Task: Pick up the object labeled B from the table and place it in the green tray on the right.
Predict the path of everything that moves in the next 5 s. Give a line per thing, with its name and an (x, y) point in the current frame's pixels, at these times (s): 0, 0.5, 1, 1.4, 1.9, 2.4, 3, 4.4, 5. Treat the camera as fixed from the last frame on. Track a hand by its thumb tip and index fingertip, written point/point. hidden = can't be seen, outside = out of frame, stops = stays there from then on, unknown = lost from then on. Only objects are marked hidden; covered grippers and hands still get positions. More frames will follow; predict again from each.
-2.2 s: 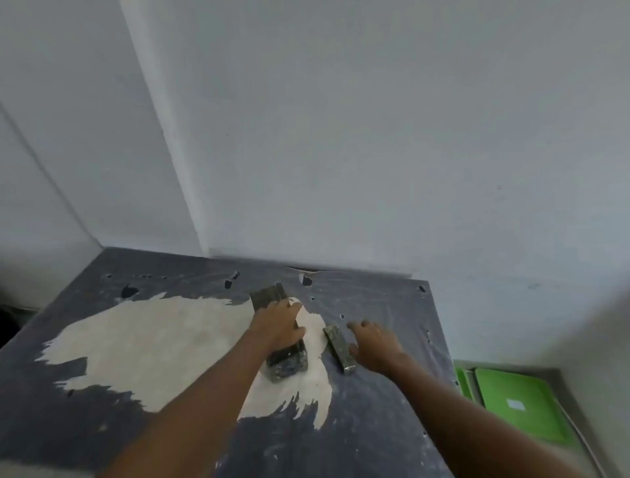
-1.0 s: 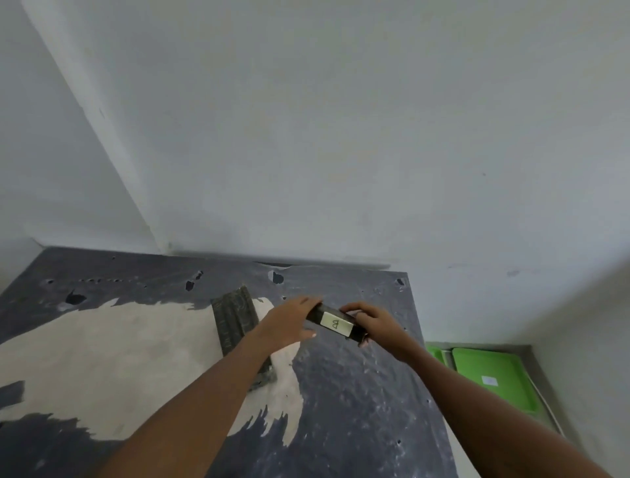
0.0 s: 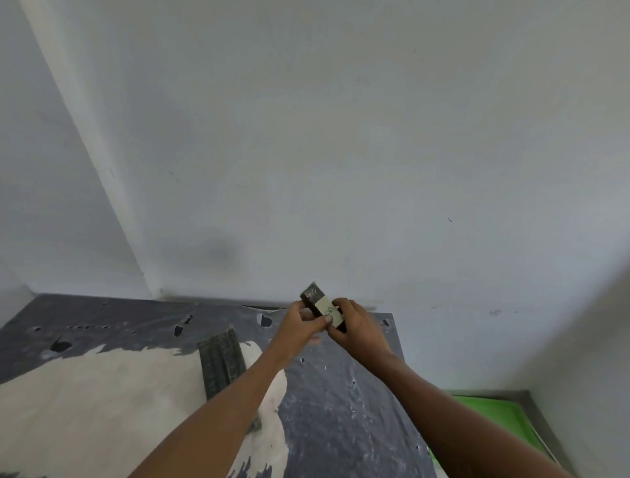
small black block labeled B: (325, 307) (313, 319) (362, 345) (479, 388) (573, 411) (569, 395) (538, 430) (496, 425) (484, 418)
left hand: (329, 319)/(313, 306) (316, 317)/(315, 305) (358, 337)/(353, 330) (469, 380)/(469, 374) (551, 407)/(546, 397) (534, 388)/(524, 373) (514, 433)/(507, 416) (476, 441)/(471, 427) (471, 436)/(465, 423)
right hand: (328, 323)/(334, 306) (336, 333)/(329, 294) (380, 358)/(377, 343) (492, 407)/(485, 378) (592, 436)/(580, 407) (591, 409)/(577, 387) (552, 437)/(541, 420) (507, 430)/(501, 420) (496, 422)/(489, 411)

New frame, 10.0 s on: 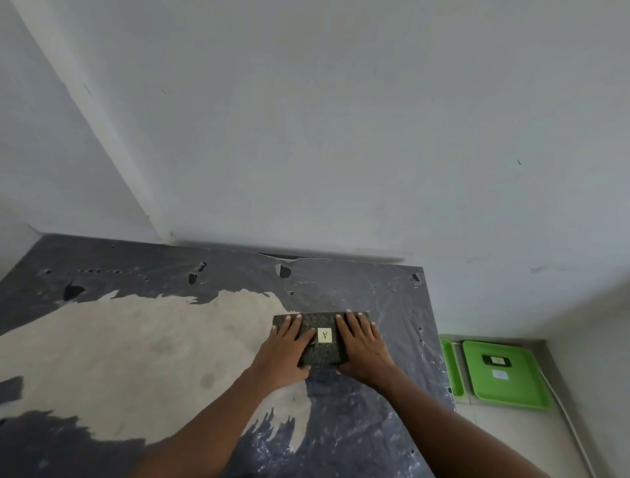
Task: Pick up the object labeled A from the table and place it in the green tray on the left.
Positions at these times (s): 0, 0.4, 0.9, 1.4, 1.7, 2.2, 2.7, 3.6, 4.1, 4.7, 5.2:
large black wrapped block labeled A: (322, 338) (322, 328) (323, 326) (326, 326) (331, 343) (328, 352) (334, 360) (584, 404) (598, 374) (527, 361) (465, 363)
left hand: (309, 367)/(311, 326) (299, 345)/(310, 313) (326, 329)/(299, 302) (364, 363)/(311, 317) (323, 393)/(333, 320) (308, 394)/(297, 320) (319, 394)/(318, 324) (524, 435)/(506, 359) (543, 401)/(531, 339) (494, 382)/(487, 337) (443, 376)/(441, 342)
right hand: (333, 368)/(339, 315) (330, 372)/(354, 317) (324, 354)/(350, 330) (365, 325)/(366, 311) (351, 334)/(352, 301) (342, 384)/(344, 320) (347, 393)/(355, 327) (619, 424)/(605, 361) (624, 395)/(617, 354) (553, 377)/(549, 351) (480, 373)/(484, 353)

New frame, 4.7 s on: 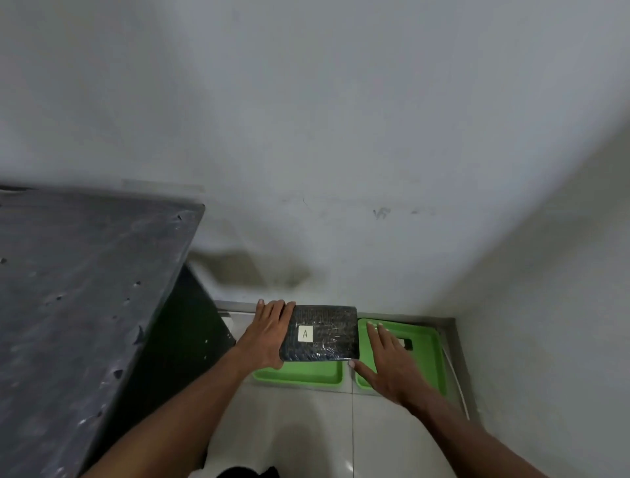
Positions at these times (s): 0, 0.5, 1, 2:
large black wrapped block labeled A: (314, 333) (309, 337) (304, 332) (293, 327)
left hand: (287, 364)/(292, 302) (290, 358)/(294, 316) (287, 348)/(292, 310) (275, 343)/(286, 310)
right hand: (351, 357)/(372, 322) (329, 355)/(345, 330) (325, 351)/(338, 332) (325, 355)/(335, 339)

